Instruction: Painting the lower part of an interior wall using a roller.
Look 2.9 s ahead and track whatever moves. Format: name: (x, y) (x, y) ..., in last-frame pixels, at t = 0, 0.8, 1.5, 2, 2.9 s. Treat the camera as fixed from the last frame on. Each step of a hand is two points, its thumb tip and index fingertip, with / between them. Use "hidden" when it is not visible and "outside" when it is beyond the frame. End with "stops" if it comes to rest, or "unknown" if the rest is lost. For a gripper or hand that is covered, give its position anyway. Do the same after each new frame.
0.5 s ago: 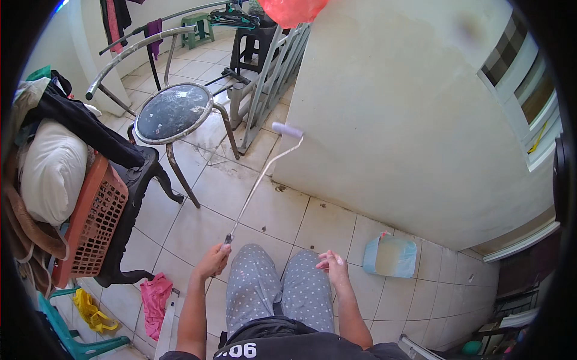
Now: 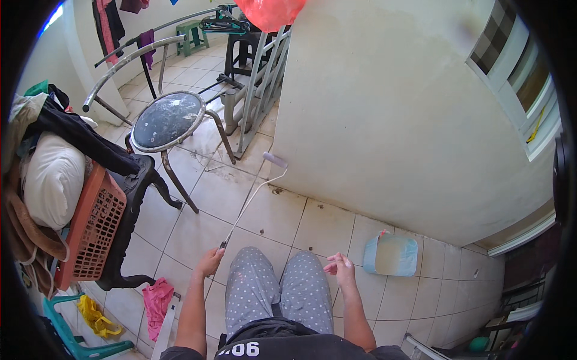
long-handled paint roller: (257, 190) (305, 155) (271, 197) (272, 188) (275, 202)
left hand: (223, 249)/(220, 258) (248, 239)/(244, 246) (241, 256)/(239, 266) (245, 260)/(242, 269) (258, 262)/(254, 271)
right hand: (338, 253)/(329, 259) (349, 260)/(339, 265) (354, 270)/(344, 275) (352, 267)/(343, 272) (357, 270)/(347, 274)

